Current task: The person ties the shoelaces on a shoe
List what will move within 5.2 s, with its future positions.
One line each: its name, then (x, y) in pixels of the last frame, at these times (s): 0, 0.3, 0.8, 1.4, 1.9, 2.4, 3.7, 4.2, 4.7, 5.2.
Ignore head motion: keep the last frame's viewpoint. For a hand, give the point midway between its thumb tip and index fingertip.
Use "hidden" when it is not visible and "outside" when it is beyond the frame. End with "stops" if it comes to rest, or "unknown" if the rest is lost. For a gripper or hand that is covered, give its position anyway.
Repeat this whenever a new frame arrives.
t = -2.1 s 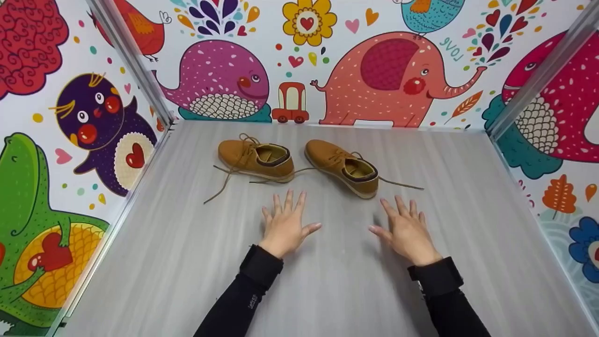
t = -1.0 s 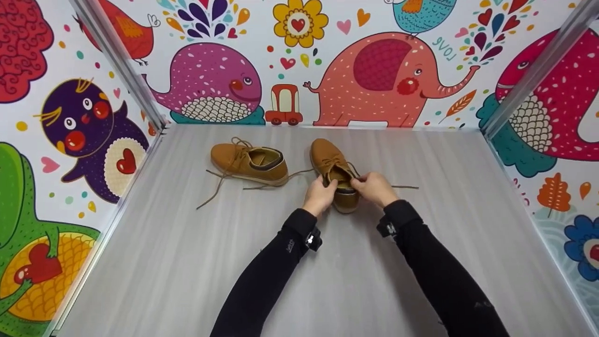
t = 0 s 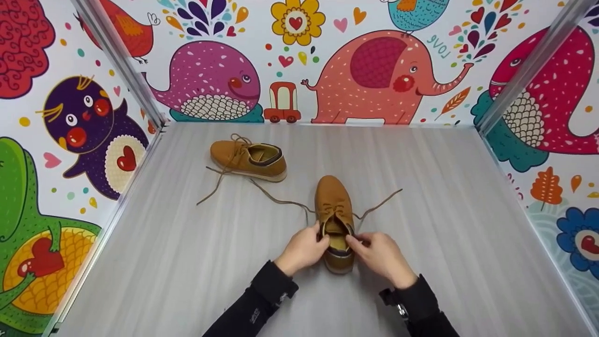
left hand: (324, 230) (323, 234) (319, 206) (303, 188) (342, 168) (368, 176) (317, 203) (329, 209) (302, 224) (298, 227)
right hand: (347, 242) (356, 242) (353, 225) (352, 229) (382, 225) (397, 222) (340, 200) (358, 224) (405, 219) (414, 223)

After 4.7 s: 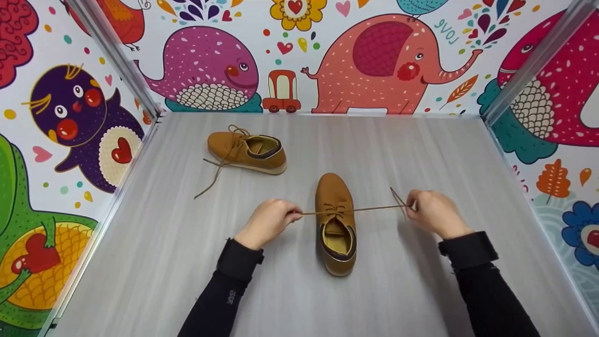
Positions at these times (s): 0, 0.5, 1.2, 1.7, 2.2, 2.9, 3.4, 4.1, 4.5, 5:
left hand: (302, 219) (298, 222) (319, 215) (322, 211) (322, 211) (321, 215) (320, 214) (309, 212) (320, 217) (303, 215)
right hand: (408, 213) (417, 218) (367, 216) (350, 213) (340, 221) (345, 217) (351, 220) (396, 210) (347, 219) (372, 222)

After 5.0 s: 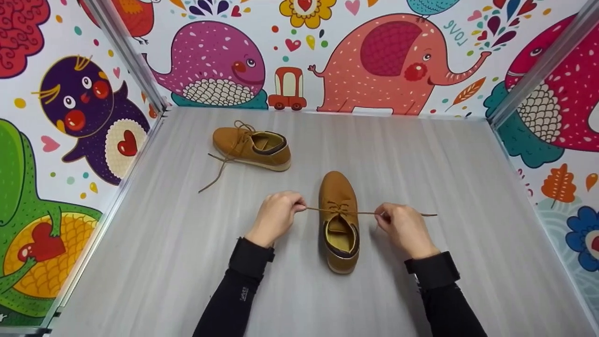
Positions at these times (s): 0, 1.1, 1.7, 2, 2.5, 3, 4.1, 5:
brown shoelace: (340, 212) (339, 208) (341, 207) (342, 207) (338, 201) (331, 201) (326, 198) (335, 208)
left hand: (307, 212) (329, 177) (329, 201) (332, 202) (334, 204) (334, 206) (320, 200) (302, 242)
right hand: (376, 221) (372, 216) (377, 209) (379, 205) (340, 172) (325, 188) (334, 210) (344, 200)

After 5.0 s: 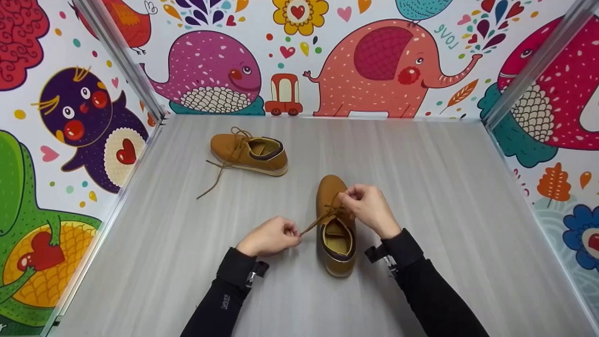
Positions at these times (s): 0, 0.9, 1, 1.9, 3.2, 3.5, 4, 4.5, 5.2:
left hand: (300, 246) (300, 210) (302, 206) (321, 217) (342, 236) (331, 221) stops
right hand: (340, 203) (340, 203) (340, 203) (338, 204) (338, 203) (336, 205) (333, 216) (332, 233) (344, 221)

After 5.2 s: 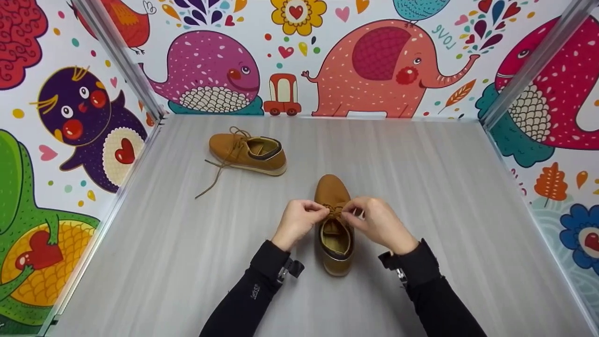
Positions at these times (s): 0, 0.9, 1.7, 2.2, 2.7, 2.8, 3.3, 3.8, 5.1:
left hand: (328, 216) (328, 216) (329, 218) (335, 220) (328, 210) (329, 211) (327, 212) (310, 212) (301, 216)
right hand: (341, 220) (331, 216) (338, 221) (335, 211) (332, 210) (333, 211) (334, 218) (353, 219) (356, 224)

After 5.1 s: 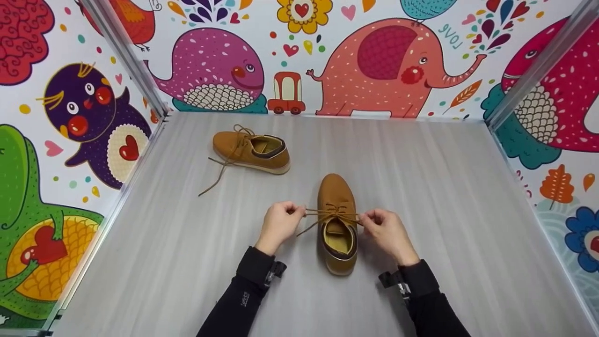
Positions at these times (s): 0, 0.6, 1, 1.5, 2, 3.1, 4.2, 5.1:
tan lace-up shoe: (337, 224) (337, 224) (337, 224) (337, 224) (337, 224) (337, 223) (357, 164) (361, 156)
brown shoelace: (335, 214) (337, 212) (336, 213) (336, 214) (335, 216) (337, 215) (358, 154) (361, 145)
left hand: (304, 215) (310, 207) (299, 209) (295, 214) (294, 216) (323, 242) (356, 177) (329, 155)
right hand: (359, 223) (361, 217) (367, 223) (367, 226) (372, 225) (355, 250) (372, 181) (382, 180)

